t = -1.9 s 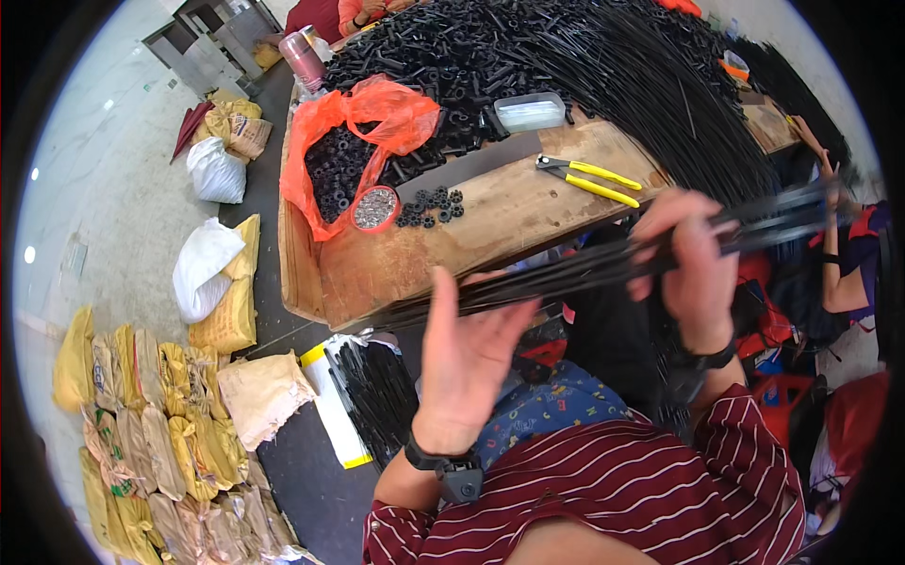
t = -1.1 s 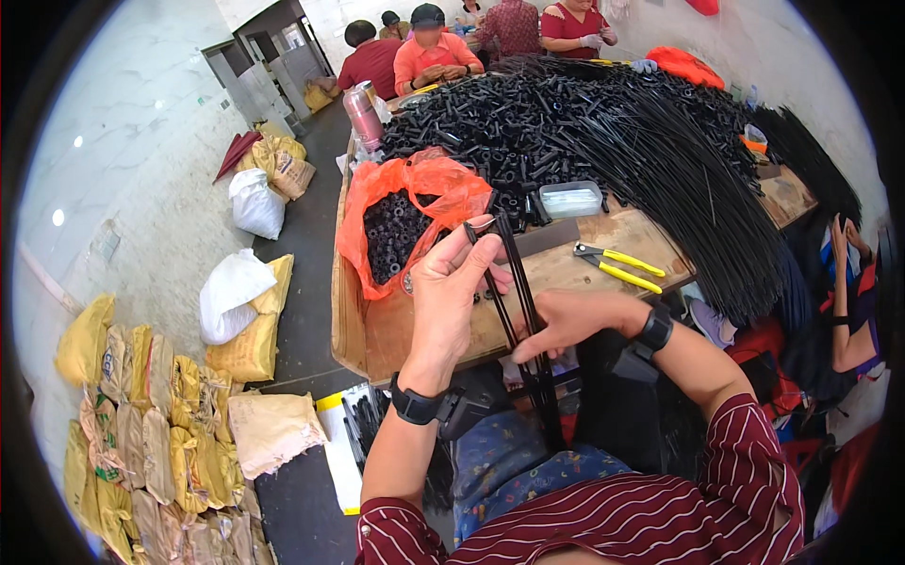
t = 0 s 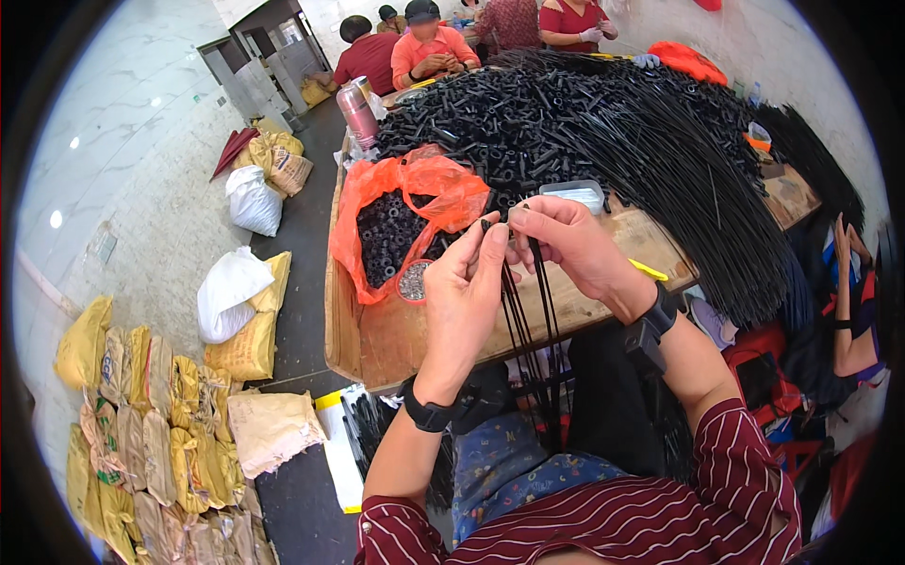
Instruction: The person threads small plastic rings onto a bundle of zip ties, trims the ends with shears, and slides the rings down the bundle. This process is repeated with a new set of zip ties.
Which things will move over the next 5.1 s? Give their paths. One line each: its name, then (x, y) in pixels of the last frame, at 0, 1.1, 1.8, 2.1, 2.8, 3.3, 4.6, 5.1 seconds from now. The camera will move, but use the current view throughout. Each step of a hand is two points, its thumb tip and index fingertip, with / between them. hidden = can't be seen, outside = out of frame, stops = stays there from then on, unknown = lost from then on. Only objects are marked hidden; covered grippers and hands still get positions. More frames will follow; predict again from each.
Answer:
bundle of long black ties: (532, 332) (581, 300) (567, 304) (539, 322) (538, 315) (535, 317) (541, 317) (534, 319)
small black plastic ring: hidden hidden (456, 277) (492, 207) (497, 202) (499, 209) (506, 208) (499, 212)
left hand: (503, 234)/(507, 219) (437, 286)/(436, 283) (474, 283)/(465, 271) (491, 221)/(488, 201) (494, 216)/(490, 191) (488, 219)/(497, 198) (494, 213)/(503, 195) (486, 219)/(498, 199)
right hand: (516, 212)/(508, 230) (609, 179)/(607, 201) (576, 181)/(575, 207) (525, 201)/(520, 223) (507, 247)/(518, 249) (509, 242)/(503, 246) (508, 246)/(518, 254) (502, 248)/(511, 258)

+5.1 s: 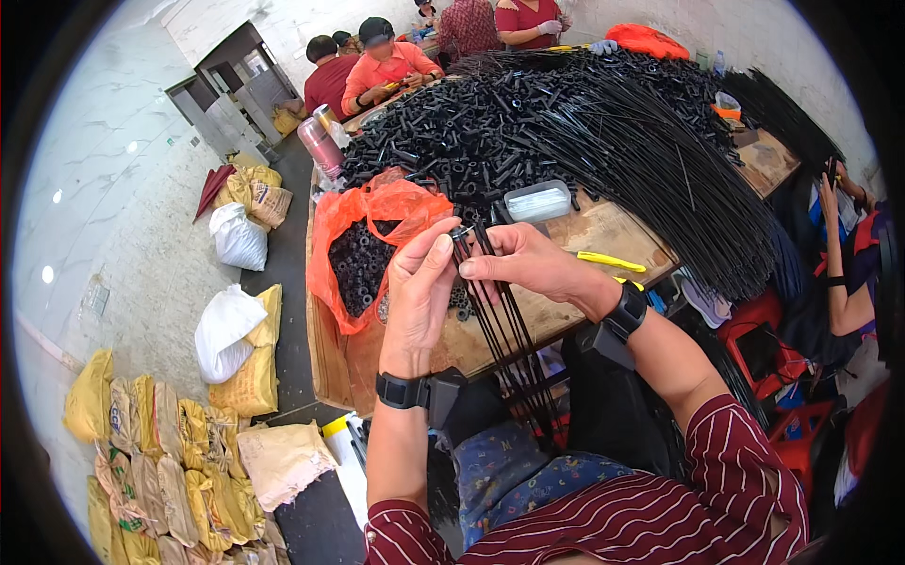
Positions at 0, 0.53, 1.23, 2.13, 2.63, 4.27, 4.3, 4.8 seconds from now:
bundle of long black ties: (506, 333) (508, 334) (505, 335) (503, 341) (497, 340) (484, 348) (483, 348) (492, 348)
small black plastic ring: (458, 232) (456, 230) (455, 232) (450, 236) (443, 236) (423, 249) (424, 250) (439, 241)
left hand: (446, 241)/(457, 218) (440, 239)/(443, 212) (441, 245)/(447, 219) (462, 249)/(456, 224) (454, 248)/(451, 223) (437, 255)/(436, 227) stops
right hand: (464, 268)/(476, 276) (461, 269)/(473, 275) (472, 266)/(471, 277) (472, 273)/(480, 286) (468, 270)/(471, 280) (450, 285)/(462, 275) (450, 286)/(461, 276) (465, 281)/(464, 271)

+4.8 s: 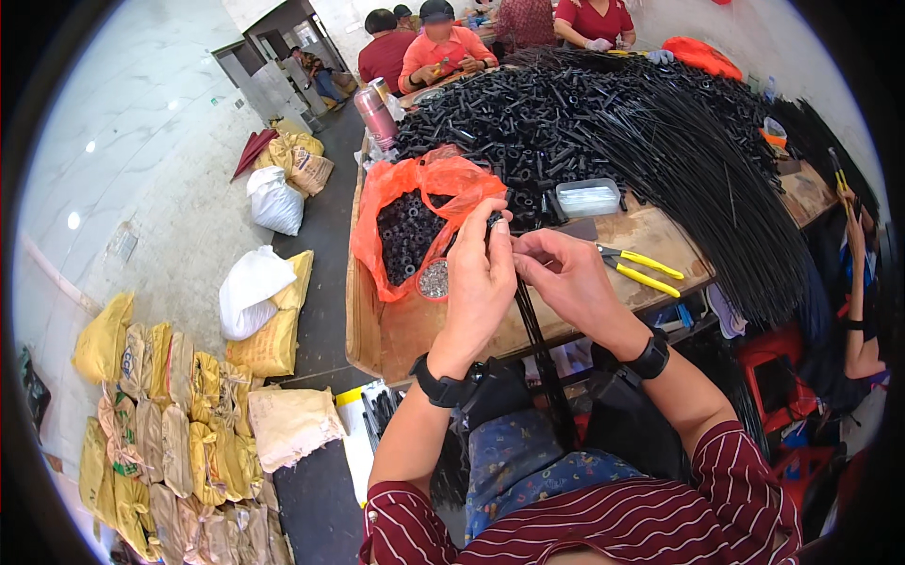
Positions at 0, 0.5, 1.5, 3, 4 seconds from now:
bundle of long black ties: (533, 331) (532, 328) (531, 332) (540, 324) (550, 317)
small black plastic ring: (495, 219) (486, 223) (488, 227) (497, 216) (529, 209)
left hand: (499, 228)/(499, 206) (494, 229)/(498, 204) (493, 236)/(505, 216) (512, 227)/(519, 208) (522, 205)/(547, 200)
right hand: (515, 261)/(515, 251) (514, 271)/(517, 270) (508, 278)/(515, 269) (535, 269)/(534, 263) (624, 289)/(625, 253)

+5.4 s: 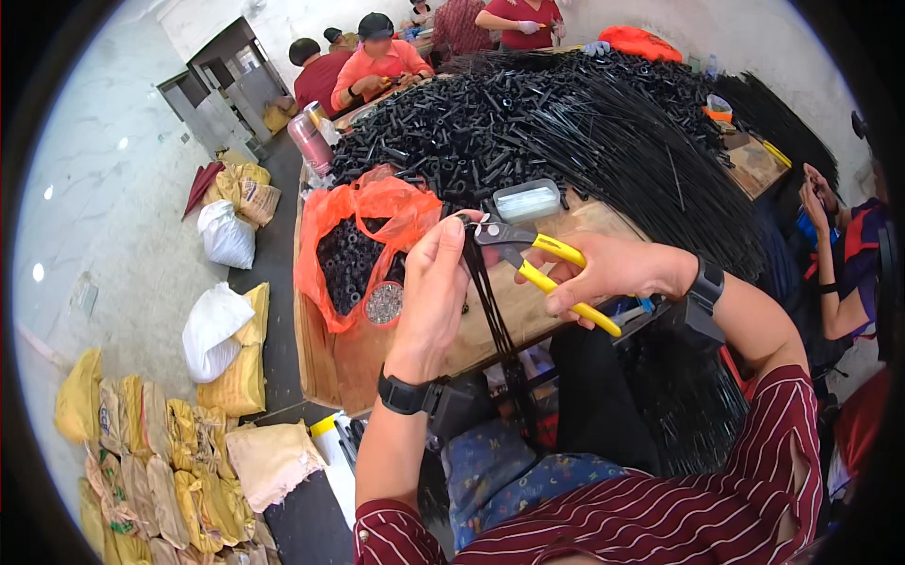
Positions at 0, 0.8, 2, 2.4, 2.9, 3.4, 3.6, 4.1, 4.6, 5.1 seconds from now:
bundle of long black ties: (499, 332) (482, 343) (479, 342) (482, 345) (488, 343) (491, 341) (492, 341) (494, 340) (497, 337) (501, 336)
small black plastic ring: (464, 222) (454, 228) (449, 230) (450, 235) (462, 234) (468, 232) (472, 232) (475, 232) stops
yellow-handled shears: (544, 261) (526, 229) (517, 239) (524, 261) (538, 257) (545, 253) (546, 252) (550, 249) (549, 249) (549, 256)
left hand: (452, 215)/(484, 211) (443, 225)/(470, 220) (436, 223)/(468, 219) (440, 227)/(473, 225) (452, 229)/(484, 229) (456, 227)/(492, 235) (462, 226)/(495, 236) (465, 225)/(497, 248) (467, 223)/(500, 240) (469, 224)/(507, 244)
right hand: (548, 313)/(533, 289) (559, 238)/(547, 190) (559, 263)/(537, 212) (546, 259)/(527, 272) (553, 244)/(536, 265) (562, 261)/(536, 255) (566, 258)/(540, 259) (569, 253)/(544, 255) (569, 259)/(537, 250) (574, 252)/(538, 263)

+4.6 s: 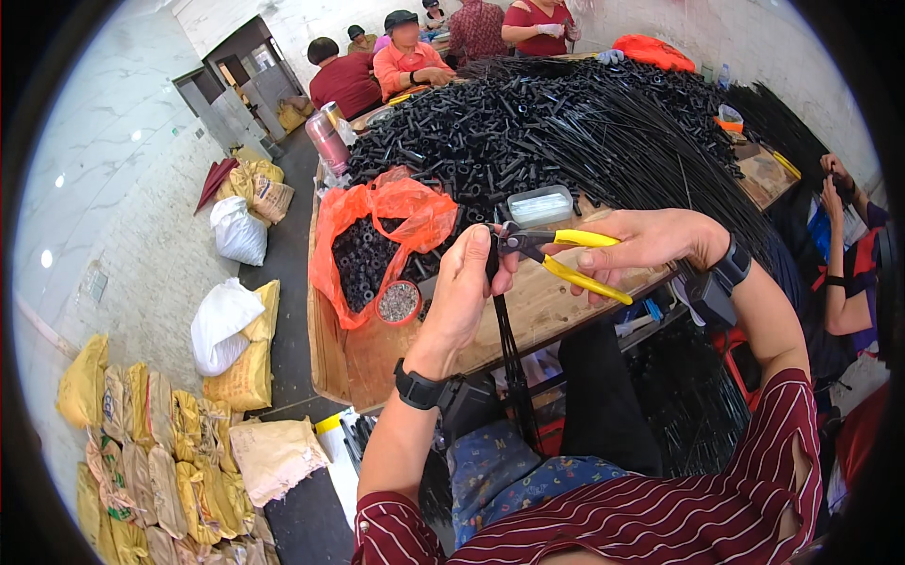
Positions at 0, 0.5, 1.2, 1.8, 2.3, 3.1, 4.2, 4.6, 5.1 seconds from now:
bundle of long black ties: (506, 336) (510, 336) (508, 340) (496, 344) (468, 354) stops
small black plastic ring: (489, 232) (493, 233) (487, 234) (468, 243) (423, 254) (428, 255) (438, 254) stops
yellow-handled shears: (559, 251) (559, 258) (563, 262) (545, 284) (524, 281) (505, 280) (518, 273) (525, 273) (524, 281)
left hand: (480, 225)/(511, 242) (483, 226)/(518, 246) (483, 230)/(515, 238) (465, 241)/(497, 244) (414, 253)/(449, 247) (419, 253)/(454, 244) (438, 253)/(463, 244) stops
right hand: (578, 262)/(547, 253) (583, 254)/(547, 266) (580, 257)/(552, 269) (561, 283)/(532, 313) (527, 312)/(515, 301) (505, 284)/(499, 299) (516, 277)/(522, 299) (523, 276)/(530, 300) (522, 284)/(526, 309)

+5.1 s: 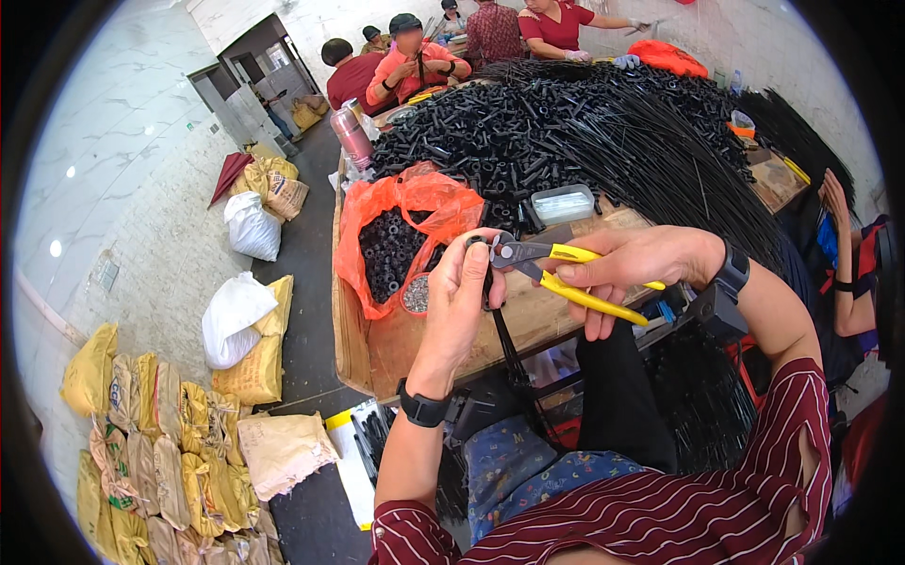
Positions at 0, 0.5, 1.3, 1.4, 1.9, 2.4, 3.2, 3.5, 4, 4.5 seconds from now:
bundle of long black ties: (506, 342) (509, 342) (510, 347) (511, 348) (486, 355) (429, 375) (419, 367) (427, 367) (452, 354) (495, 331)
small black plastic ring: (475, 243) (479, 243) (479, 248) (479, 248) (426, 254) (348, 309) (355, 305) (364, 299) (387, 267) (445, 236)
yellow-handled shears: (557, 268) (560, 264) (559, 278) (559, 279) (561, 247) (440, 276) (422, 291) (425, 278) (443, 238) (510, 209)
left hand: (479, 243)/(500, 235) (482, 242)/(503, 235) (478, 248)/(505, 241) (479, 248)/(506, 241) (415, 253)/(440, 241) (337, 312)/(363, 294) (350, 307)/(372, 289) (355, 299)/(376, 283) (384, 268)/(406, 254) (449, 234)/(460, 222)
right hand: (557, 270)/(558, 297) (562, 266)/(563, 290) (560, 281)/(570, 304) (561, 280)/(571, 302) (554, 280)/(556, 281) (454, 288)/(454, 278) (443, 297)/(438, 288) (436, 286)/(431, 275) (432, 272)/(426, 255) (486, 229)/(495, 222)

